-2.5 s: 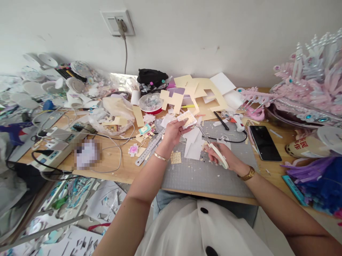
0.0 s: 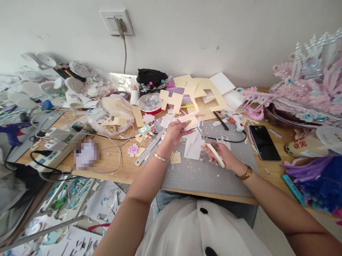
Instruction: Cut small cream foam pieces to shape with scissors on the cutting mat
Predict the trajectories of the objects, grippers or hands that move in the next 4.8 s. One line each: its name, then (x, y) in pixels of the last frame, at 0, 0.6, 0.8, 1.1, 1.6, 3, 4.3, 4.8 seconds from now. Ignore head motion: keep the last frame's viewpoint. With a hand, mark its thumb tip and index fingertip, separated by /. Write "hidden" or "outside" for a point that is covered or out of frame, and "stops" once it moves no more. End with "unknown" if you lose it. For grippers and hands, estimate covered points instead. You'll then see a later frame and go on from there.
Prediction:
white-handled scissors: (210, 146) (211, 146) (213, 146) (211, 146) (211, 146) (212, 147) (228, 130) (222, 133)
small cream foam piece: (189, 120) (188, 120) (188, 120) (189, 120) (190, 121) (190, 120) (203, 132) (205, 137)
left hand: (191, 122)/(190, 121) (189, 121)/(188, 120) (189, 121)/(188, 120) (190, 122)/(190, 120) (191, 122)/(189, 121) (193, 122)/(191, 122) (205, 133)/(201, 135) (209, 139)/(205, 131)
right hand: (201, 149)/(207, 152) (201, 151)/(207, 153) (203, 151)/(209, 155) (201, 151)/(208, 152) (202, 149)/(208, 152) (204, 152)/(210, 153) (214, 137)/(220, 133) (208, 136)/(216, 134)

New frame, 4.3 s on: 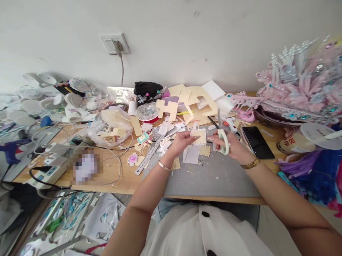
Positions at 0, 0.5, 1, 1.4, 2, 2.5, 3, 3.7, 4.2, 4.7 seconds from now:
white-handled scissors: (221, 133) (216, 136) (222, 133) (222, 133) (221, 133) (219, 135) (222, 134) (220, 134) (214, 145) (208, 157)
small cream foam piece: (199, 137) (201, 141) (206, 137) (205, 137) (205, 138) (205, 143) (205, 139) (203, 138) (194, 132) (196, 127)
left hand: (200, 137)/(197, 139) (205, 142)/(201, 135) (209, 143)/(206, 140) (208, 141)/(205, 141) (206, 140)/(204, 142) (205, 144)/(202, 145) (207, 141)/(205, 142) (204, 137)/(202, 140) (196, 131)/(196, 134) (197, 126)/(195, 129)

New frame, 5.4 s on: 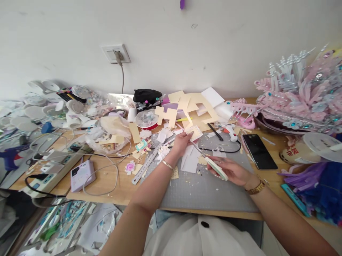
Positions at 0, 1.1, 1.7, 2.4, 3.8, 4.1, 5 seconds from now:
right hand: (218, 163)/(207, 159) (208, 163)/(207, 162) stops

